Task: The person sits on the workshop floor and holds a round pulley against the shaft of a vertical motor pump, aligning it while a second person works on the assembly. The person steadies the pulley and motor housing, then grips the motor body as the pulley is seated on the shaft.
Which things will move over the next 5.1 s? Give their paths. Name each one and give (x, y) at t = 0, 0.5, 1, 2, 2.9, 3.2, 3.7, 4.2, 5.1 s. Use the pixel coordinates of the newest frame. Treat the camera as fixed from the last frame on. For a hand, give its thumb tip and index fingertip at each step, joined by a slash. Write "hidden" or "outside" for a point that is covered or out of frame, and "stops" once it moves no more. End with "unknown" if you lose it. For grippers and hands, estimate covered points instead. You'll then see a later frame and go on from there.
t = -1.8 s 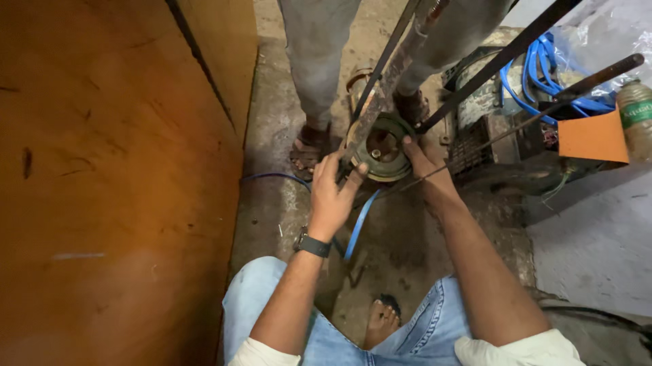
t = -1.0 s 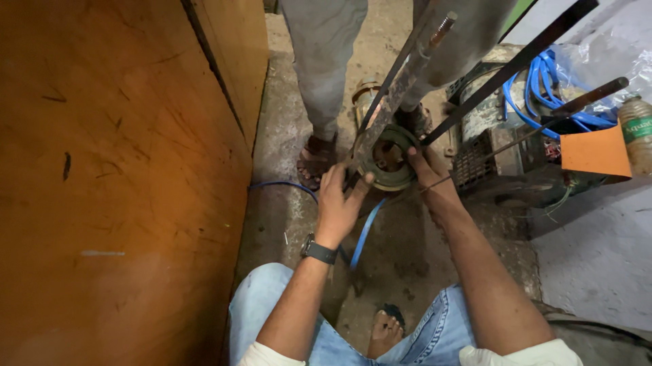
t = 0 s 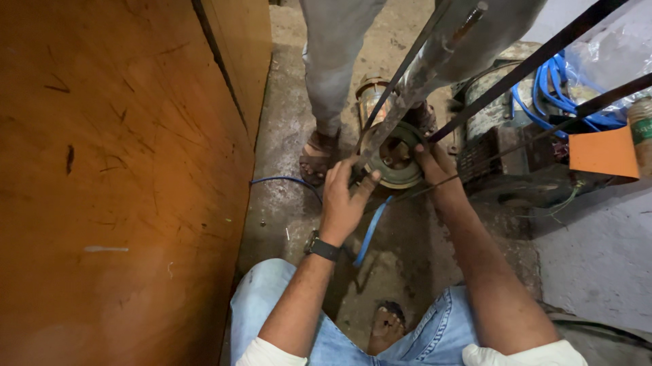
left hand: (376, 174)/(362, 160) (377, 174)/(361, 160) (372, 178)/(354, 157) (366, 186)/(355, 159) (356, 183)/(352, 159) (358, 180)/(352, 161) (354, 183)/(351, 169) (361, 191)/(350, 165) (363, 190)/(347, 164)

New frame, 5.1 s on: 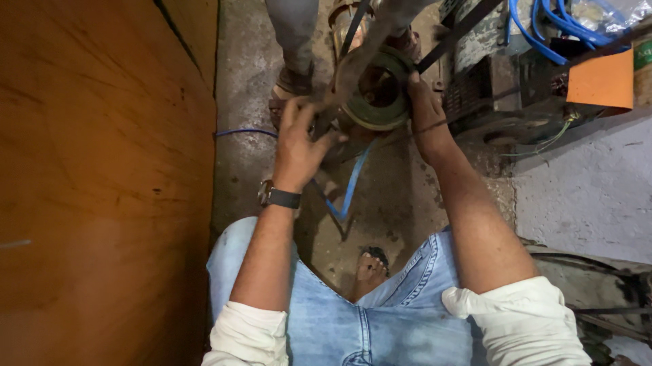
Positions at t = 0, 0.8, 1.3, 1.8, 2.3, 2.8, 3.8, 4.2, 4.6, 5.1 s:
left hand: (342, 137)/(323, 108) (342, 134)/(324, 107) (343, 134)/(322, 106) (332, 131)/(324, 103) (328, 121)/(327, 104) (330, 119)/(328, 101) (362, 103)/(347, 103) (361, 127)/(342, 90) (349, 109)/(334, 76) (367, 138)/(342, 90)
right hand: (419, 78)/(400, 75) (417, 74)/(393, 80) (416, 74)/(398, 75) (416, 73)/(397, 74) (418, 74)/(397, 70) (419, 74)/(395, 73) (418, 60)/(397, 55) (409, 62)/(389, 49) (416, 73)/(397, 62) (425, 70)/(406, 73)

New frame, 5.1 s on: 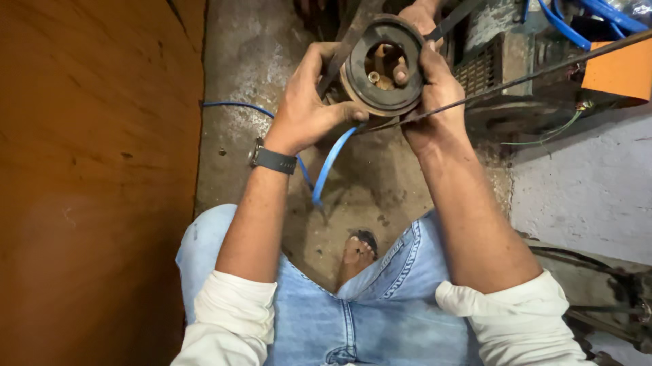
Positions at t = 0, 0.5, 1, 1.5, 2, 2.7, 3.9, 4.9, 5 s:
round metal pulley on pump housing: (385, 68) (385, 61) (386, 61) (386, 59) (384, 59) (386, 59) (390, 60) (387, 54) (387, 56)
left hand: (363, 113)/(339, 57) (362, 100)/(336, 44) (369, 102)/(338, 63) (366, 97)/(341, 63) (368, 97)/(339, 63) (367, 97)/(341, 64) (349, 74)/(334, 62) (358, 89)/(337, 59) (354, 86)/(334, 55)
right hand: (432, 41)/(411, 43) (433, 44)/(411, 42) (426, 34)/(399, 35) (426, 32)/(400, 36) (427, 34)/(401, 37) (428, 30)/(403, 34) (439, 50)/(419, 41) (429, 35)/(413, 34) (428, 37)/(411, 35)

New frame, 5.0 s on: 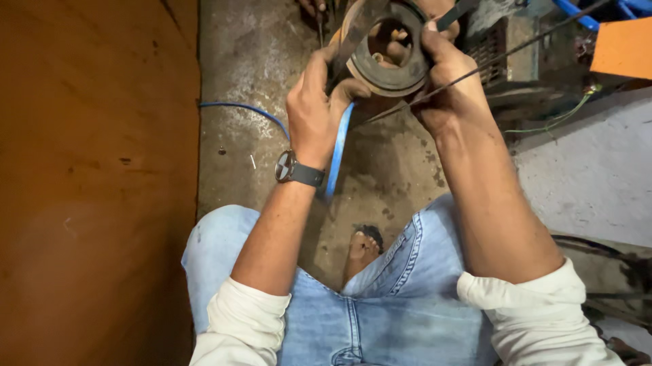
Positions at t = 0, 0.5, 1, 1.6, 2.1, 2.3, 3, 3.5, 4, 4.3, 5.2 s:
round metal pulley on pump housing: (389, 46) (393, 51) (395, 51) (401, 53) (412, 50) (418, 52) (381, 64) (376, 62) (384, 60) (387, 57) (390, 50)
left hand: (356, 79)/(336, 47) (361, 84)/(340, 54) (352, 72)/(344, 63) (351, 76)/(308, 22) (354, 81)/(347, 37) (349, 90)/(353, 66) (320, 87)/(332, 49) (319, 88)/(324, 54) (324, 87)/(322, 41) (327, 84)/(321, 71) (330, 80)/(326, 69)
right hand: (430, 24)/(413, 24) (435, 34)/(405, 40) (447, 31)/(419, 30) (451, 38)/(431, 29) (464, 35)/(444, 23) (464, 27)/(440, 17) (419, 99)/(423, 67) (396, 99)/(401, 79) (408, 118)/(406, 82) (407, 112)/(433, 61) (432, 86)/(433, 77)

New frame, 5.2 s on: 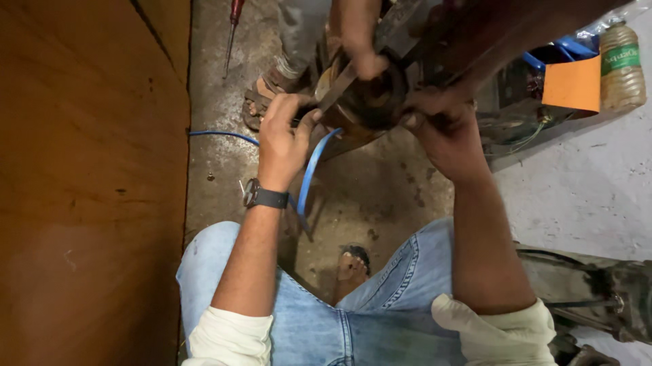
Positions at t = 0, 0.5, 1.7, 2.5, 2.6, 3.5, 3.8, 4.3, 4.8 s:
left hand: (316, 113)/(312, 103) (318, 112)/(314, 102) (335, 115)/(321, 102) (334, 113)/(317, 108) (339, 123)/(320, 114) (334, 125)/(307, 105) (317, 131)/(315, 104) (305, 113)/(299, 98) (302, 121)/(295, 99)
right hand: (407, 118)/(408, 110) (419, 112)/(415, 107) (430, 103)/(420, 94) (422, 100)/(418, 94) (430, 97)/(424, 91) (402, 143)/(421, 90) (434, 106)/(440, 83) (374, 72)/(361, 64) (386, 75)/(386, 70)

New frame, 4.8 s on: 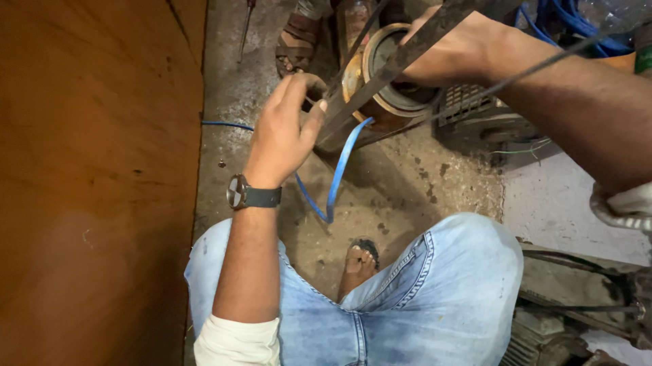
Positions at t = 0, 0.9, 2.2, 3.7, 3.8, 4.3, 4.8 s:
left hand: (323, 107)/(317, 84) (316, 105)/(309, 87) (321, 93)/(317, 80) (348, 91)/(345, 76) (349, 93)/(347, 72) (361, 98)/(356, 77) (329, 97)/(315, 74)
right hand: (409, 64)/(409, 59) (401, 67)/(414, 66) (394, 60)/(394, 61) (480, 61)/(450, 61) (499, 60)/(454, 56) (519, 71)/(457, 55) (516, 72)/(488, 61)

